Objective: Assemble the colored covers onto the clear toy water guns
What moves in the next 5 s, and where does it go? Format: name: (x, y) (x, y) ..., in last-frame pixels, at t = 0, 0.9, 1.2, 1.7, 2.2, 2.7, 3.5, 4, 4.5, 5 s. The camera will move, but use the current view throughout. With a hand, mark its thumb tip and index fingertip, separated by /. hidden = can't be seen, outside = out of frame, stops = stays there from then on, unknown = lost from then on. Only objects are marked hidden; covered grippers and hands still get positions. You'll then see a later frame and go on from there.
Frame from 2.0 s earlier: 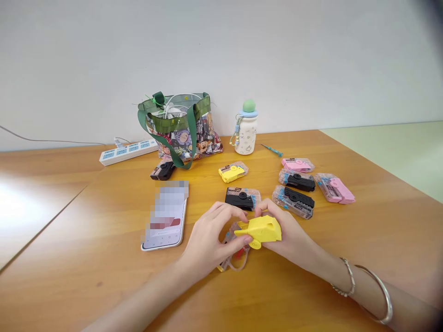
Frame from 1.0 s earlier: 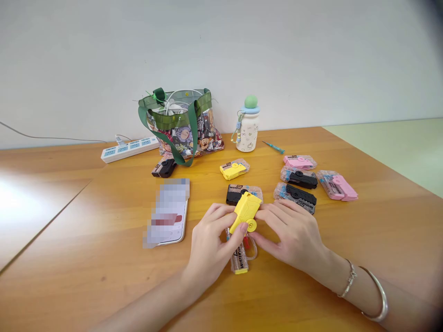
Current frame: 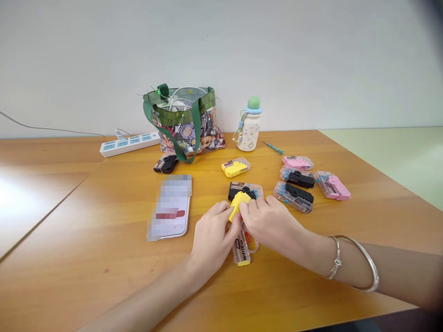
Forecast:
yellow water gun cover: (239, 203) (250, 206) (243, 222) (240, 215) (235, 217) (239, 216) (231, 211) (233, 217) (235, 219) (235, 221)
small yellow round cap: hidden hidden hidden (260, 212) (260, 212) (260, 212) (260, 212) (253, 205) (248, 212) (244, 219)
small yellow round cap: hidden hidden hidden (249, 211) (254, 206) (258, 201) (268, 199) stops
left hand: (237, 212)/(234, 230) (242, 218)/(249, 223) (235, 217)/(253, 227) (245, 215)/(244, 228) (236, 216)/(230, 232) (242, 213)/(243, 226) (236, 211)/(240, 216) (240, 216)/(242, 222) (242, 215)/(244, 226) (242, 219)/(238, 234)
right hand: (251, 214)/(251, 220) (265, 209)/(256, 198) (261, 221)/(247, 215) (252, 215)/(253, 210) (244, 214)/(249, 217) (265, 200)/(265, 210) (265, 206)/(260, 201) (253, 203)/(253, 207) (249, 215)/(240, 211) (244, 216)/(249, 225)

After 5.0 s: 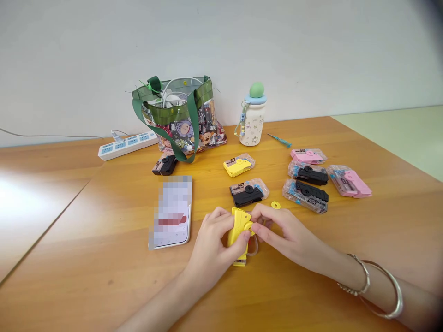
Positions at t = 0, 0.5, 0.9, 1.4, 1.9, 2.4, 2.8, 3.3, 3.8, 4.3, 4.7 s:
yellow water gun cover: (239, 231) (246, 224) (250, 233) (248, 230) (253, 238) (260, 223) (259, 213) (261, 222) (285, 186) (277, 203) (274, 201)
clear toy water gun: (242, 253) (242, 253) (242, 253) (242, 253) (242, 253) (242, 253) (242, 253) (242, 253) (242, 253) (243, 246) (238, 245)
small yellow round cap: (249, 228) (251, 231) hidden hidden hidden (266, 232) (271, 206) (265, 209) (283, 172) (272, 189) (264, 203)
small yellow round cap: (276, 205) (276, 205) (271, 207) (256, 222) (256, 220) (263, 214) hidden hidden hidden hidden hidden
left hand: (248, 228)/(243, 244) (247, 228)/(251, 227) (241, 227)/(246, 235) (241, 228)/(245, 232) (245, 234)/(247, 244) (248, 231)/(257, 223) (249, 230)/(244, 199) (258, 242)/(257, 213) (247, 237)/(246, 211) (247, 235)/(242, 215) (245, 234)/(246, 222)
right hand: (250, 226)/(255, 235) (281, 203)/(276, 202) (273, 205)/(274, 207) (265, 226)/(256, 224) (273, 236)/(257, 242) (268, 212)/(263, 213) (265, 202)/(263, 196) (270, 214)/(246, 211) (283, 180)/(277, 182) (266, 206)/(270, 205) (262, 205)/(267, 206)

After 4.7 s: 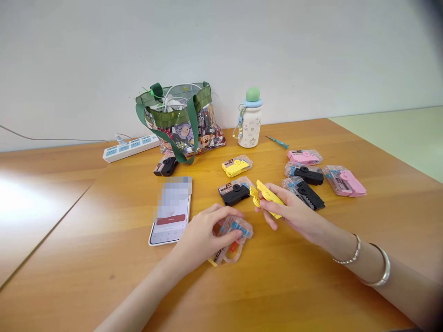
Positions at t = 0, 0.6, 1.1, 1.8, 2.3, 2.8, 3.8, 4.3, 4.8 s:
yellow water gun cover: (268, 198) (256, 214) (252, 222) (251, 226) (255, 211) (252, 218) (258, 213) (270, 222) (247, 214)
clear toy water gun: (232, 239) (223, 223) (222, 228) (224, 230) (234, 215) (234, 217) (245, 220) (251, 250) (225, 218)
small yellow round cap: (258, 200) (246, 220) (244, 230) (242, 234) (249, 219) (246, 225) (250, 219) (274, 233) (240, 217)
left hand: (240, 231)/(242, 220) (229, 205)/(228, 197) (233, 212)/(234, 206) (235, 214)/(236, 208) (237, 213)/(237, 202) (238, 217)/(236, 203) (243, 222)/(234, 199) (262, 264)/(256, 216) (245, 223)/(227, 194)
right hand: (256, 202)/(262, 203) (249, 218)/(251, 205) (245, 224)/(240, 210) (243, 230)/(236, 215) (253, 208)/(247, 202) (252, 216)/(240, 205) (253, 213)/(246, 200) (263, 204)/(262, 206) (251, 212)/(246, 205)

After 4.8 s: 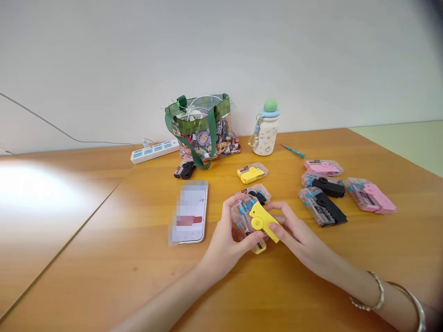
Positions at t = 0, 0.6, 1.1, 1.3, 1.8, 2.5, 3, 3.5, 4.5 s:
yellow water gun cover: (265, 220) (264, 228) (283, 223) (285, 221) (249, 211) (289, 189) (288, 169) stops
clear toy water gun: (248, 221) (250, 224) (260, 244) (262, 242) (233, 211) (277, 195) (283, 172) stops
yellow water gun cover: (252, 174) (252, 174) (252, 174) (252, 174) (252, 174) (252, 174) (252, 174) (251, 173) (278, 239)
clear toy water gun: (253, 170) (253, 170) (253, 170) (253, 170) (253, 170) (253, 170) (253, 170) (251, 168) (269, 218)
small yellow round cap: (258, 223) (256, 228) (282, 236) (283, 234) (236, 210) (281, 193) hidden hidden hidden
left hand: (263, 229)/(245, 199) (260, 234)/(244, 204) (272, 250)/(262, 215) (274, 251)/(262, 215) (235, 205)/(227, 190) (250, 225)/(256, 215) (254, 238)/(268, 248) (260, 248)/(271, 249) (265, 232)/(263, 222)
right hand: (269, 219)/(263, 212) (263, 245)/(259, 202) (294, 199)/(282, 185) (293, 192)/(281, 188) (269, 237)/(259, 221) (289, 188)/(287, 184) (288, 163)/(288, 160) (259, 179)/(250, 163) (280, 234)/(269, 202)

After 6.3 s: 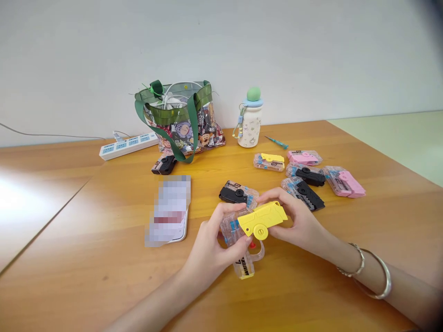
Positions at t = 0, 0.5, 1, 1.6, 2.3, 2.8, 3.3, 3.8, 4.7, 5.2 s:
yellow water gun cover: (262, 219) (269, 227) (266, 223) (265, 222) (268, 209) (265, 228) (247, 211) (242, 215) (248, 207) (252, 236)
clear toy water gun: (241, 244) (240, 244) (242, 246) (243, 251) (240, 254) (238, 268) stops
small yellow round cap: (260, 231) (266, 244) (263, 238) (264, 232) (266, 218) (261, 242) (254, 222) (250, 225) (266, 206) hidden
left hand: (249, 238)/(247, 213) (247, 243)/(253, 219) (248, 242)/(251, 217) (250, 234)/(247, 220) (248, 248)/(252, 233) (249, 236)/(246, 236) (245, 226)/(250, 232) (241, 226)/(231, 244) (240, 222)/(244, 226) (237, 224)/(255, 230)
right hand: (261, 227)/(257, 208) (257, 242)/(255, 223) (257, 236)/(254, 219) (263, 222)/(260, 215) (269, 210)/(264, 203) (261, 227)/(271, 217) (262, 222)/(258, 217) (257, 224)/(258, 230) (268, 205)/(266, 209) (263, 226)/(252, 224)

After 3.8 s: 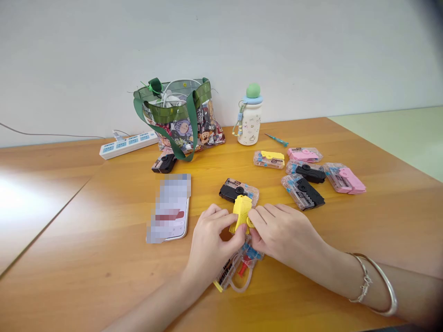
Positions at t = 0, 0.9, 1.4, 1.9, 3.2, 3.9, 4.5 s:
yellow water gun cover: (242, 211) (247, 204) (250, 232) (245, 232) (237, 216) stops
small yellow round cap: (250, 221) (266, 203) hidden hidden (260, 204) (265, 203) (263, 208)
small yellow round cap: hidden (251, 216) (253, 220) (254, 225) (272, 204) (271, 199) (271, 199)
left hand: (241, 223)/(231, 240) (240, 219)/(244, 223) (237, 220)/(254, 227) (243, 225)/(247, 234) (238, 215)/(241, 218) (239, 214)/(237, 227) (241, 215)/(241, 224)
right hand: (256, 221)/(258, 226) (268, 202)/(266, 206) (262, 223)/(252, 221) (257, 230)/(259, 222) (271, 204)/(272, 203) (264, 202)/(266, 203) (264, 211)/(266, 209)

